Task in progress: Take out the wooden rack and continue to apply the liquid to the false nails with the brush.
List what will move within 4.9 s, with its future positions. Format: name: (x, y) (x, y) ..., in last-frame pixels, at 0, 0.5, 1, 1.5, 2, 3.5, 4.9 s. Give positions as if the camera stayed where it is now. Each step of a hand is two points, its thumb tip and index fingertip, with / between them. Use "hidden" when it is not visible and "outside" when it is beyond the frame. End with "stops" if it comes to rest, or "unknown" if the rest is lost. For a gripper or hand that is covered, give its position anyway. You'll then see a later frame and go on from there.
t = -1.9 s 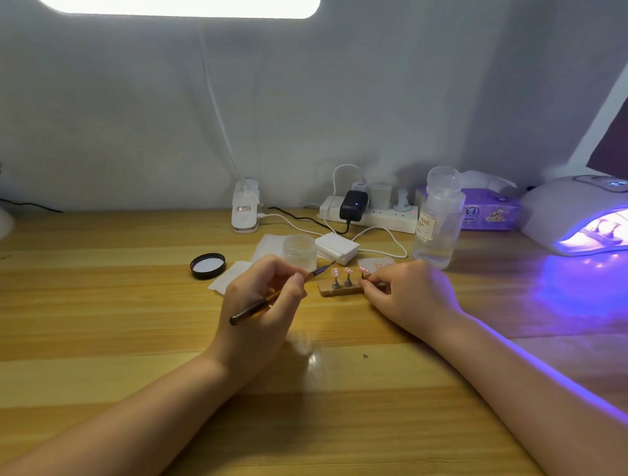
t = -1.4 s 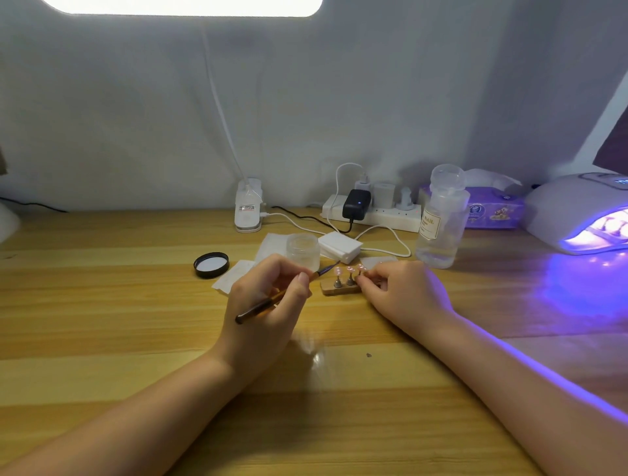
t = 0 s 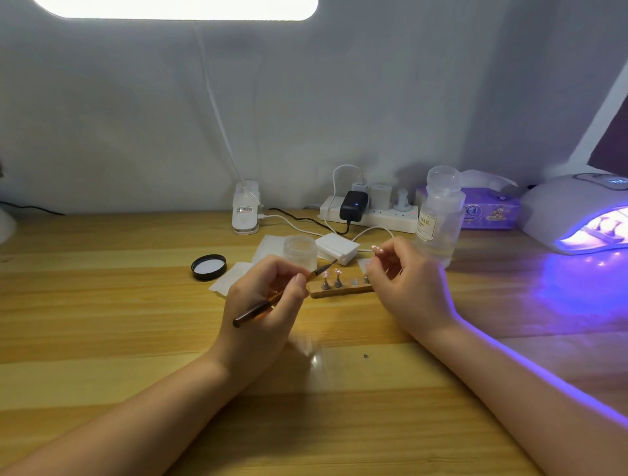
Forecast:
brown nail brush: (285, 292) (293, 292) (292, 305) (292, 305) (290, 303) (295, 285) (300, 293)
pink false nail on metal stand: (379, 252) (350, 264) (350, 262) (348, 264) (349, 263) stops
left hand: (306, 276)/(312, 276) (313, 277)/(320, 266) (314, 285)/(321, 285) (312, 285)/(320, 286) (311, 281)/(319, 281) (316, 276)/(318, 260) (314, 279)/(328, 265)
right hand: (372, 257)/(375, 258) (353, 269)/(347, 262) (355, 268)/(349, 261) (354, 270)/(348, 261) (355, 267)/(350, 260) stops

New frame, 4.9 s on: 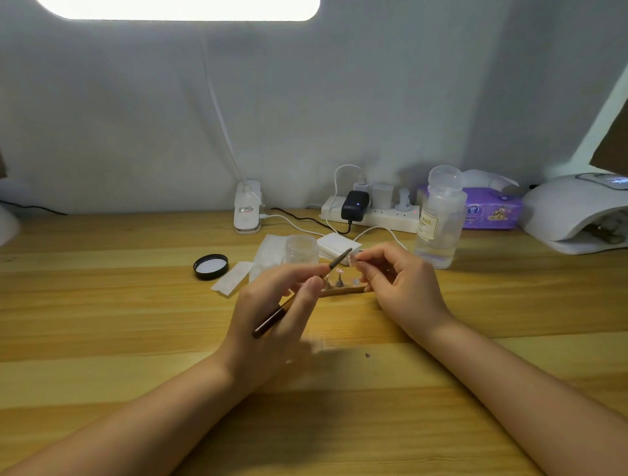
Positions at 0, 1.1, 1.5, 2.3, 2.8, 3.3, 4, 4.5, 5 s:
brown nail brush: (301, 292) (292, 302) (293, 302) (293, 298) (295, 291) (291, 293) (291, 283) (258, 197) (299, 219)
left hand: (316, 278)/(329, 265) (307, 280)/(323, 276) (307, 278)/(325, 278) (307, 277)/(325, 273) (307, 273)/(323, 266) (302, 270)/(324, 268) (314, 264)/(323, 263) (275, 195)/(280, 206) (304, 224)/(300, 237)

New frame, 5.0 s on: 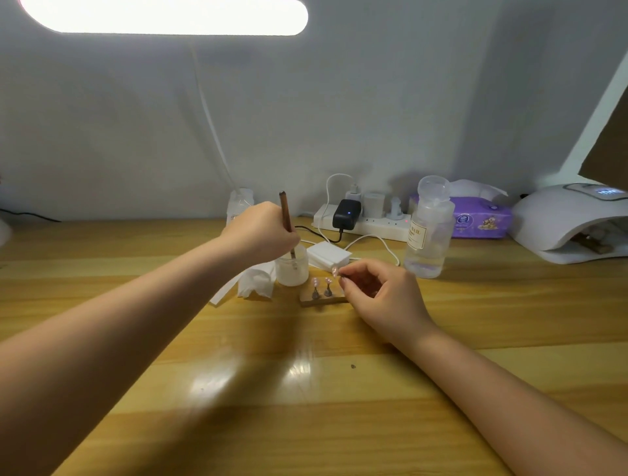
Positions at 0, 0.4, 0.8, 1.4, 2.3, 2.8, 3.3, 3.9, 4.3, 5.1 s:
brown nail brush: (289, 228) (271, 208) (264, 208) (289, 308) (280, 308) (269, 298) (269, 309) (275, 301) (279, 304) (275, 317)
left hand: (294, 233)/(290, 246) (277, 207)/(274, 227) (276, 207)/(284, 217) (313, 295)/(317, 285) (305, 292)/(312, 289) (290, 283)/(298, 280) (293, 288)/(302, 290) (298, 286)/(306, 282) (305, 289)/(310, 282) (301, 297)/(308, 299)

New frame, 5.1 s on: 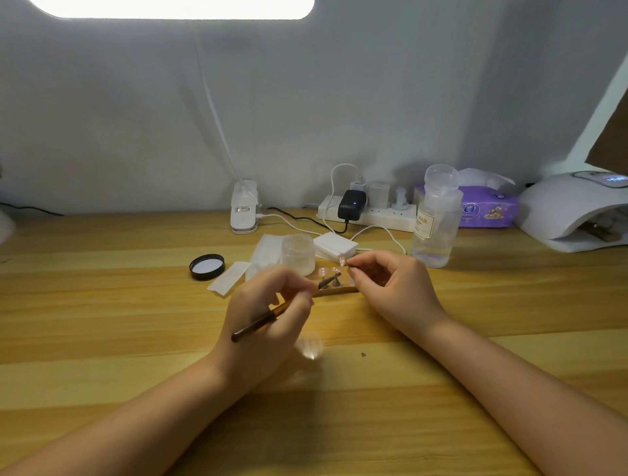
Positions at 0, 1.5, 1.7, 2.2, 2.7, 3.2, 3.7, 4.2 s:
brown nail brush: (286, 306) (286, 286) (293, 297) (281, 284) (283, 297) (284, 297) (285, 290) (299, 297)
left hand: (312, 286)/(318, 288) (305, 274)/(318, 269) (317, 279)/(328, 278) (300, 269)/(312, 264) (304, 278)/(318, 276) (306, 278)/(316, 276) (315, 275)/(318, 269) (319, 284)/(329, 262)

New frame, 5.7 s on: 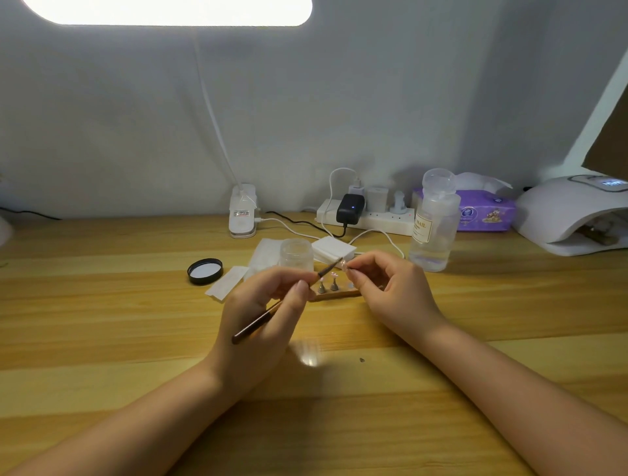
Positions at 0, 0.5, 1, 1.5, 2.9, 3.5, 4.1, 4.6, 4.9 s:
pink false nail on metal stand: (344, 266) (345, 266) (346, 265) (346, 265) (344, 266) (346, 264) (347, 263) (359, 260) (348, 269)
left hand: (305, 283)/(316, 274) (308, 284)/(322, 273) (309, 283)/(320, 271) (309, 283)/(318, 272) (314, 285)/(321, 273) (317, 294)/(332, 282) (313, 285)/(324, 271) (296, 277)/(310, 271) (299, 279)/(312, 272)

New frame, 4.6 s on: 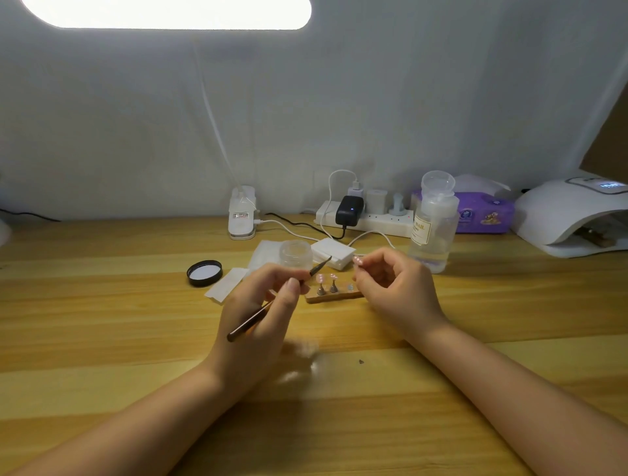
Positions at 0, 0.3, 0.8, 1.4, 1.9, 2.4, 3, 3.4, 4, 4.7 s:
brown nail brush: (279, 298) (281, 299) (282, 299) (283, 300) (284, 300) (283, 299) (290, 303) (274, 287) (271, 268) (288, 223)
wooden nail rack: (345, 294) (345, 294) (345, 294) (345, 294) (345, 294) (345, 294) (345, 294) (343, 293) (329, 293) (329, 295)
pink false nail on metal stand: (358, 262) (347, 271) (353, 279) (351, 281) (351, 281) (351, 281) (351, 281) (350, 281) (335, 282) (335, 282)
pink false nail on metal stand: hidden hidden hidden (365, 275) (361, 279) (359, 279) (352, 264) (385, 255) (364, 259) (354, 264)
left hand: (295, 279)/(309, 273) (298, 280)/(311, 274) (300, 282)/(315, 274) (301, 281)/(315, 274) (300, 283)/(314, 275) (301, 282)/(315, 274) (311, 287)/(321, 272) (292, 275)/(300, 266) (289, 261)/(300, 256) (295, 224)/(292, 236)
right hand: (355, 270)/(352, 266) (347, 274)/(346, 278) (347, 279)/(348, 282) (358, 276)/(361, 279) (359, 278)/(360, 281) (359, 280)/(359, 286) (354, 271)/(349, 269) (376, 261)/(381, 264) (360, 264)/(360, 266) (354, 270)/(350, 272)

